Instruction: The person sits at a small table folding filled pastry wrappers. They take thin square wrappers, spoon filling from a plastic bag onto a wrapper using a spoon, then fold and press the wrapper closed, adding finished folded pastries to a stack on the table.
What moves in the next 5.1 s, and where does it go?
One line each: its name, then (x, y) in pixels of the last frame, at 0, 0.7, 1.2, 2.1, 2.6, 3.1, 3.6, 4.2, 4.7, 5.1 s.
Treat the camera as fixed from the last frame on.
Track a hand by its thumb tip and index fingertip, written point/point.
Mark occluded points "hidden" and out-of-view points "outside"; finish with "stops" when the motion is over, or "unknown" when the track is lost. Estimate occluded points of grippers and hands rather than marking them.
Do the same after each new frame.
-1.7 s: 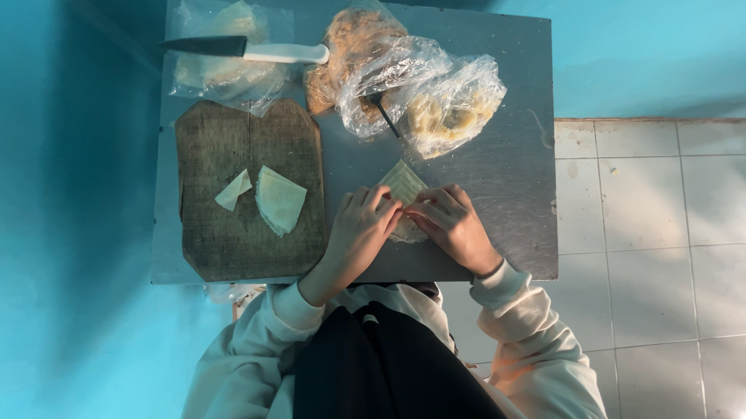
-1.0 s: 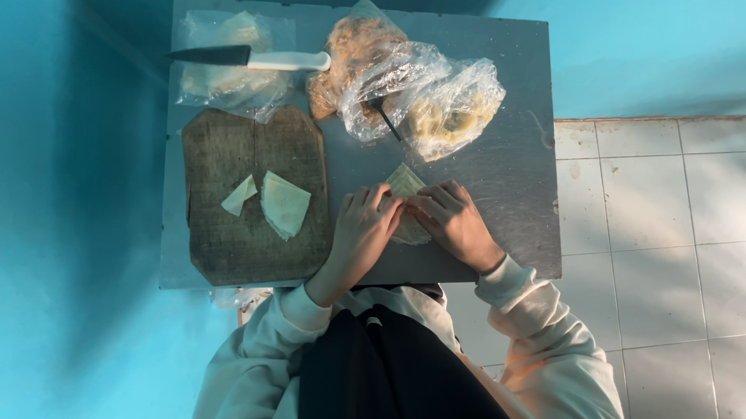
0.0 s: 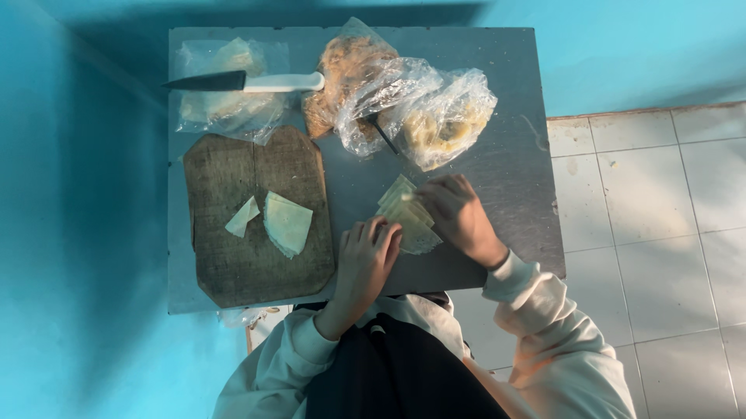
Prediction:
small rolled pastry: (410, 197) (487, 330) hidden hidden hidden hidden hidden hidden hidden hidden
left hand: (398, 239)/(397, 226) (412, 259)/(422, 248) (395, 258)/(401, 249) (378, 254)/(373, 239) (391, 248)/(381, 244) (399, 245)/(394, 226) (386, 260)/(395, 239) (381, 264)/(395, 245) (379, 270)/(395, 250) (380, 271)/(396, 252)
right hand: (424, 201)/(417, 190) (497, 333)/(481, 319) (431, 244)/(428, 235) (483, 342)/(485, 340) (430, 240)/(436, 228) (429, 243)/(435, 228) (396, 172)/(396, 133) (449, 164)/(443, 135) (441, 167)/(448, 131) (431, 177)/(443, 130)

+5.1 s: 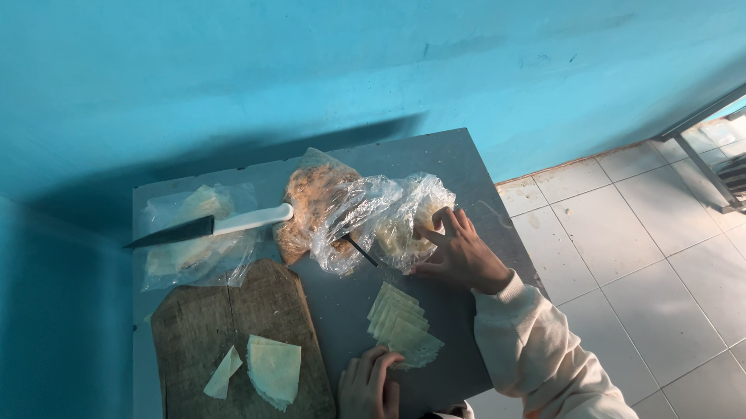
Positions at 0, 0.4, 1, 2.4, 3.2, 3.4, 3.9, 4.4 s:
small black spoon: (358, 248) (358, 248) (358, 248) (358, 248) (358, 248) (358, 248) (354, 229) (356, 225)
left hand: (384, 387)/(396, 361) (385, 387)/(397, 364) (389, 377)/(395, 349) (387, 374)/(396, 340) (389, 375)/(396, 341) (388, 375)/(395, 339) (394, 368)/(398, 346) (400, 368)/(403, 349)
right hand: (414, 274)/(414, 227) (418, 272)/(415, 235) (435, 286)/(421, 273) (421, 349)/(396, 320) (430, 320)/(421, 306) (407, 288)/(401, 264) (355, 236)/(351, 223) (362, 228)/(353, 214)

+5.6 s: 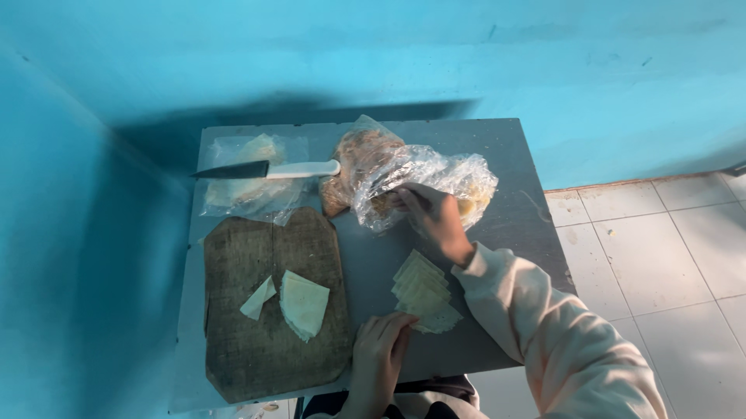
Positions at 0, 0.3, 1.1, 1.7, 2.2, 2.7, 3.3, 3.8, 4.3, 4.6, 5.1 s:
small black spoon: (399, 191) (397, 190) (398, 193) (398, 191) (401, 190) (455, 284) (446, 313) (447, 318) (455, 310) (452, 315) (459, 293)
right hand: (404, 194)/(397, 187) (397, 194)/(391, 188) (414, 198)/(408, 189) (413, 195)/(407, 185) (421, 191)/(412, 183) (484, 272)/(470, 276) (478, 318)/(472, 312) (478, 333)/(475, 328) (491, 322)/(483, 316) (487, 315)/(473, 312) (497, 299)/(484, 292)

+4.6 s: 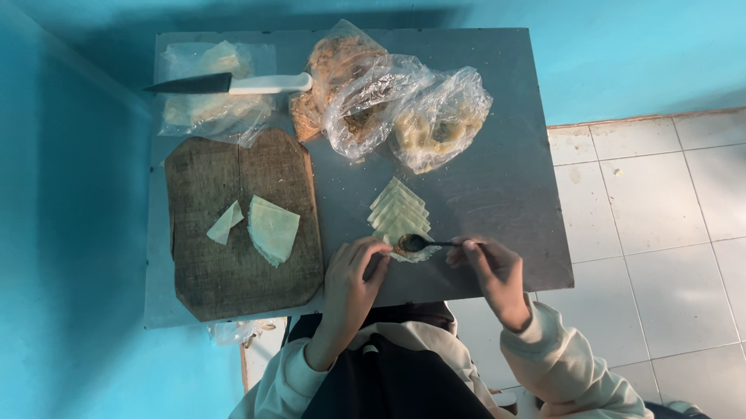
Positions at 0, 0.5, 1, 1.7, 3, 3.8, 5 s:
small black spoon: (432, 243) (440, 221) (388, 122) (373, 131) stops
left hand: (386, 259)/(385, 247) (386, 258)/(385, 248) (385, 259)/(386, 245) (389, 257)/(387, 243) (383, 252)/(386, 240) (393, 256)/(394, 244) (398, 263)/(400, 247)
right hand: (470, 244)/(456, 242) (480, 229)/(468, 221) (416, 135)/(404, 124) (433, 189)/(431, 171) (429, 246)/(430, 233) (414, 251)/(415, 236) (419, 247)/(419, 236)

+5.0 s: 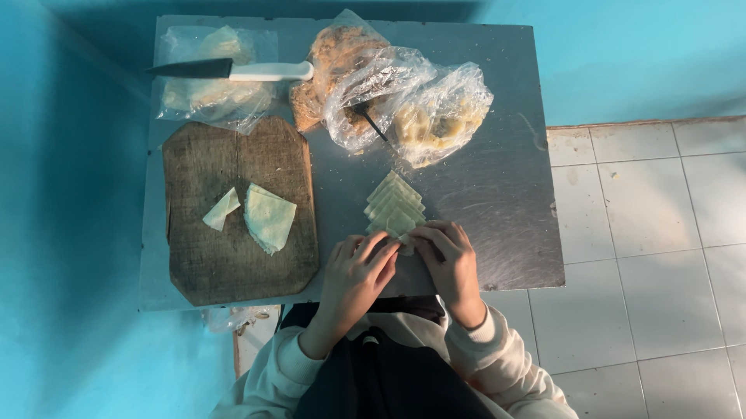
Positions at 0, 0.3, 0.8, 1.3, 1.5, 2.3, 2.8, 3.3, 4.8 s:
left hand: (394, 257)/(396, 241) (394, 256)/(395, 240) (391, 258)/(396, 240) (391, 260)/(390, 247) (397, 261)/(391, 247) (395, 243)/(395, 233) (385, 251)/(392, 238) (393, 239)/(390, 233) (388, 235)/(382, 229)
right hand: (415, 242)/(416, 231) (413, 245)/(409, 233) (413, 247)/(410, 234) (426, 268)/(409, 248) (418, 260)/(410, 243) (418, 251)/(409, 234) (411, 252)/(407, 237) (415, 240)/(411, 230) (416, 243)/(410, 228)

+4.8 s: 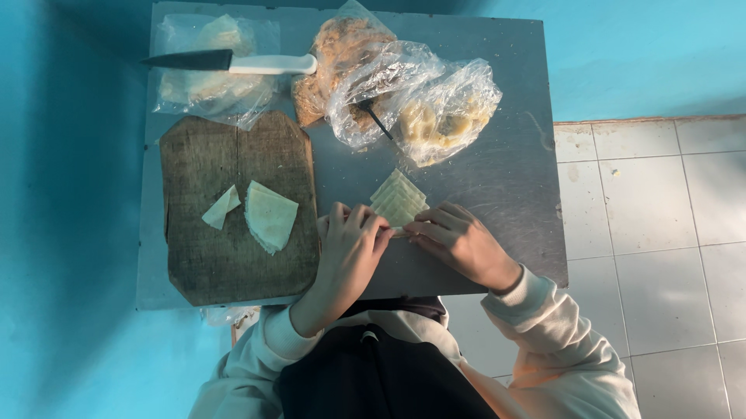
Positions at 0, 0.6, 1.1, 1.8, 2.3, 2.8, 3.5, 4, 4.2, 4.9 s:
thin pale pastry wrapper: (399, 229) (402, 228) (399, 223) (402, 221) (405, 218) (402, 214) (400, 211) (400, 208) stops
left hand: (390, 234)/(384, 227) (393, 234)/(389, 227) (392, 229)/(389, 221) (397, 226)/(391, 221) (398, 223)/(395, 210) (396, 224)/(394, 214) (396, 219)/(390, 213) (395, 218)/(392, 206) stops
right hand: (418, 242)/(412, 228) (418, 236)/(411, 224) (419, 236)/(410, 222) (416, 228)/(409, 215) (416, 228)/(411, 215) (414, 226)/(409, 213) (411, 224)/(406, 208) (411, 223)/(408, 202) (410, 223)/(406, 208) (412, 217)/(407, 200)

